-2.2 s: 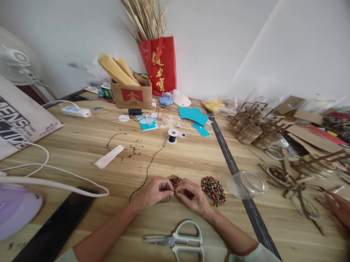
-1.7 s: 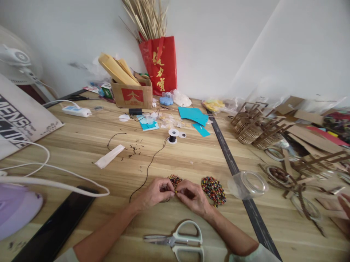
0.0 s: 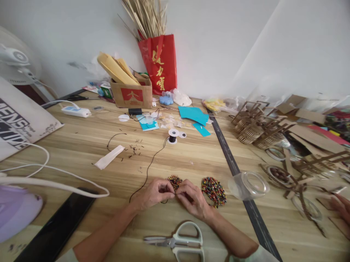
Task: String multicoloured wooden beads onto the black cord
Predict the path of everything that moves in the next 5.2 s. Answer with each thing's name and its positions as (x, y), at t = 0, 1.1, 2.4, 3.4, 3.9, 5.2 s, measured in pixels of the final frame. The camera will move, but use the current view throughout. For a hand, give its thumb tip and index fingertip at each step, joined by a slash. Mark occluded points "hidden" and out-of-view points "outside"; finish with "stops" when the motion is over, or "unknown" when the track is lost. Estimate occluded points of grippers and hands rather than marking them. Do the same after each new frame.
right hand: (178, 195)/(175, 198) (185, 183)/(179, 180) (185, 186)/(184, 189) (181, 192)/(179, 192) (180, 192)/(178, 192) (178, 194)/(177, 196)

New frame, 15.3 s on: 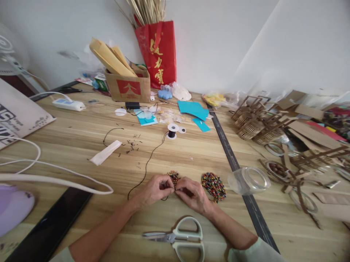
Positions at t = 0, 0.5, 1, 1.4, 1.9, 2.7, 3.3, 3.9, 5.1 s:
right hand: (177, 192)/(176, 192) (176, 193)/(174, 194) (177, 192)/(176, 193) (177, 192)/(176, 193) (177, 194)/(175, 194) (180, 193)/(175, 193) (177, 194)/(174, 192) (178, 193)/(176, 197) (187, 179)/(183, 182)

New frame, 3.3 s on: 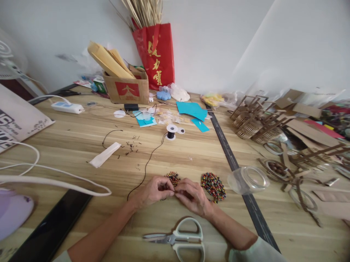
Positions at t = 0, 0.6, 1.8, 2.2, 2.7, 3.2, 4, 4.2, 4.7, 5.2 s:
black cord strung with beads: (162, 199) (162, 200) (157, 199) stops
left hand: (174, 195)/(172, 194) (174, 195)/(172, 195) (174, 188)/(170, 189) (175, 186)/(169, 188) stops
right hand: (176, 195)/(174, 193) (177, 194)/(175, 198) (186, 179)/(182, 183) (184, 179)/(179, 179) (182, 180)/(178, 180) (181, 180)/(178, 181) (181, 181)/(178, 181) (182, 181)/(178, 181) (181, 181)/(178, 181) (184, 180)/(182, 181)

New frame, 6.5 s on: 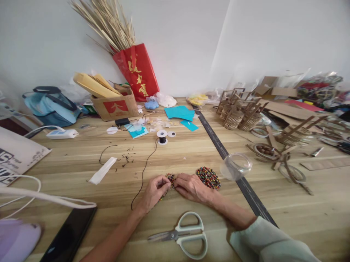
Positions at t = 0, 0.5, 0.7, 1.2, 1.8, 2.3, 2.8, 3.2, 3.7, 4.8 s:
multicoloured bead bracelet: hidden (207, 189) (207, 189) (207, 189) (202, 192) (203, 191) (205, 180) hidden hidden hidden
right hand: (177, 187)/(175, 190) (176, 186)/(175, 185) (176, 185)/(174, 185) (177, 185)/(176, 186) (196, 172)/(196, 173) (209, 200)/(199, 196) (212, 174)/(211, 178) (187, 172)/(184, 174) (173, 178)/(172, 179) (172, 181)/(171, 182)

